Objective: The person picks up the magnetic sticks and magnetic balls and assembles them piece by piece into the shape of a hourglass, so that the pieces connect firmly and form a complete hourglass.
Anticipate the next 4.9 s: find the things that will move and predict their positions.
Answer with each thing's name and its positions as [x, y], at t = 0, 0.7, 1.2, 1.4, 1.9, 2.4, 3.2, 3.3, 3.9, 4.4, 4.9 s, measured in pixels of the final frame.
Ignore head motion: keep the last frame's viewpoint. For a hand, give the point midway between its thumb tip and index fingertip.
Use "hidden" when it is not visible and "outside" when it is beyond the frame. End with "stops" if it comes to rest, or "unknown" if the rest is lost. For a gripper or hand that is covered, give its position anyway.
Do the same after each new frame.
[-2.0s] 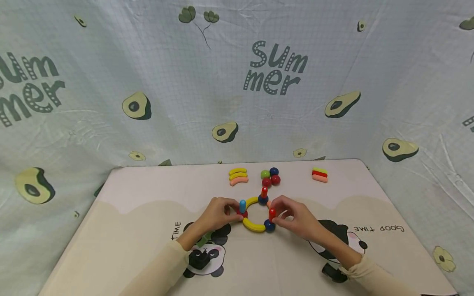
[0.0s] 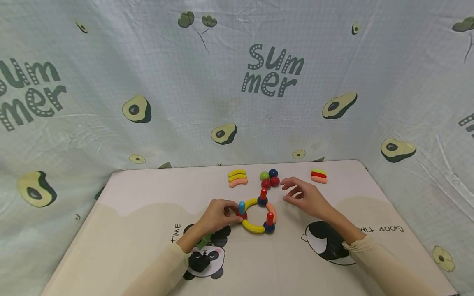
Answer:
red magnetic ball: [275, 182] [275, 182] [275, 182] [275, 182] [276, 183] [279, 188] [276, 201] [275, 202] [272, 208] [269, 206] [265, 204]
right hand: [279, 191] [273, 182] [271, 183] [271, 183] [272, 183] [275, 190] [273, 203] [272, 205] [269, 210] [266, 208] [262, 206]

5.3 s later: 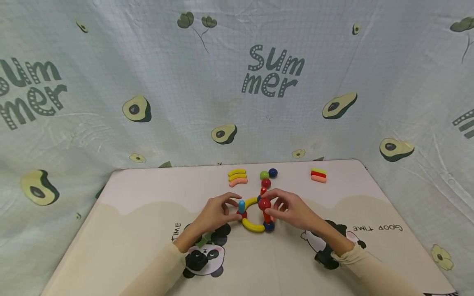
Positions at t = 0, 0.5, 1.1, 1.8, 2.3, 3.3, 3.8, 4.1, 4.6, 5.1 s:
left hand: [239, 208] [239, 204] [248, 205] [250, 206] [250, 207] [246, 210] [247, 217] [253, 221] [250, 214] [243, 197]

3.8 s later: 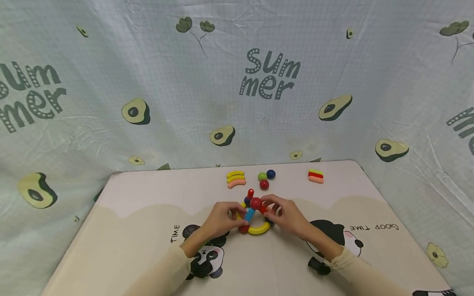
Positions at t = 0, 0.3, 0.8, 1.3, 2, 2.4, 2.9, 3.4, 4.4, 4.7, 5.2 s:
magnetic ring assembly with upright sticks: [253, 218] [256, 219] [258, 219] [258, 219] [261, 220] stops
red magnetic ball: [256, 203] [258, 203] [259, 203] [259, 204] [262, 205] stops
left hand: [245, 218] [251, 222] [249, 215] [241, 199] [248, 205] [251, 209] [252, 209] [252, 210] [254, 211] [256, 210] [259, 208]

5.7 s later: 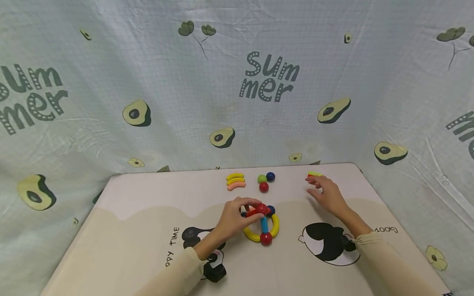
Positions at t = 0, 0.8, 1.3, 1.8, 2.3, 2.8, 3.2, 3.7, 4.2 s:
straight pink magnetic stick: [313, 183] [314, 182] [313, 184] [308, 186] [287, 185] [271, 187] [260, 192] [257, 195] [256, 195]
right hand: [304, 186] [309, 183] [309, 185] [302, 186] [284, 184] [268, 186] [257, 192] [254, 194] [253, 194]

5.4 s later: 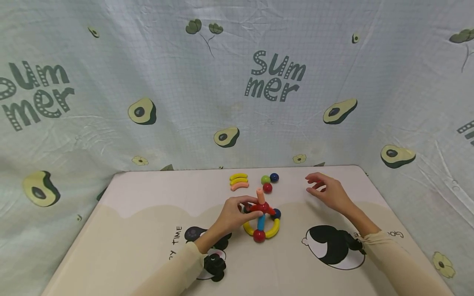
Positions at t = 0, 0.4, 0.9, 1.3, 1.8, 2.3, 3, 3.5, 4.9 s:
straight red magnetic stick: [319, 180] [319, 180] [319, 180] [319, 180] [319, 180] [319, 180] [318, 180] [318, 183] [286, 182]
right hand: [303, 185] [299, 183] [280, 179] [279, 180] [299, 178] [313, 180] [315, 182] [314, 184] [283, 183]

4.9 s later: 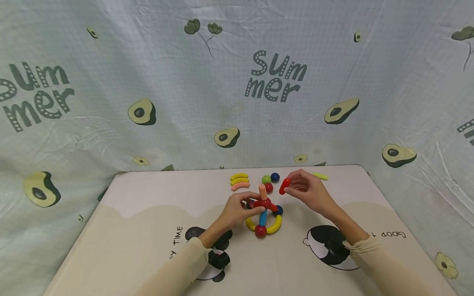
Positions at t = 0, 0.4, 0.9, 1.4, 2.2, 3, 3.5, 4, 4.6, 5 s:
straight red magnetic stick: [284, 186] [278, 190] [273, 193] [272, 194] [276, 195] stops
left hand: [259, 203] [259, 203] [259, 203] [260, 203] [263, 204] [255, 197] [262, 187] [267, 187] stops
right hand: [283, 185] [276, 188] [272, 190] [271, 190] [270, 198] [266, 203] [269, 206] stops

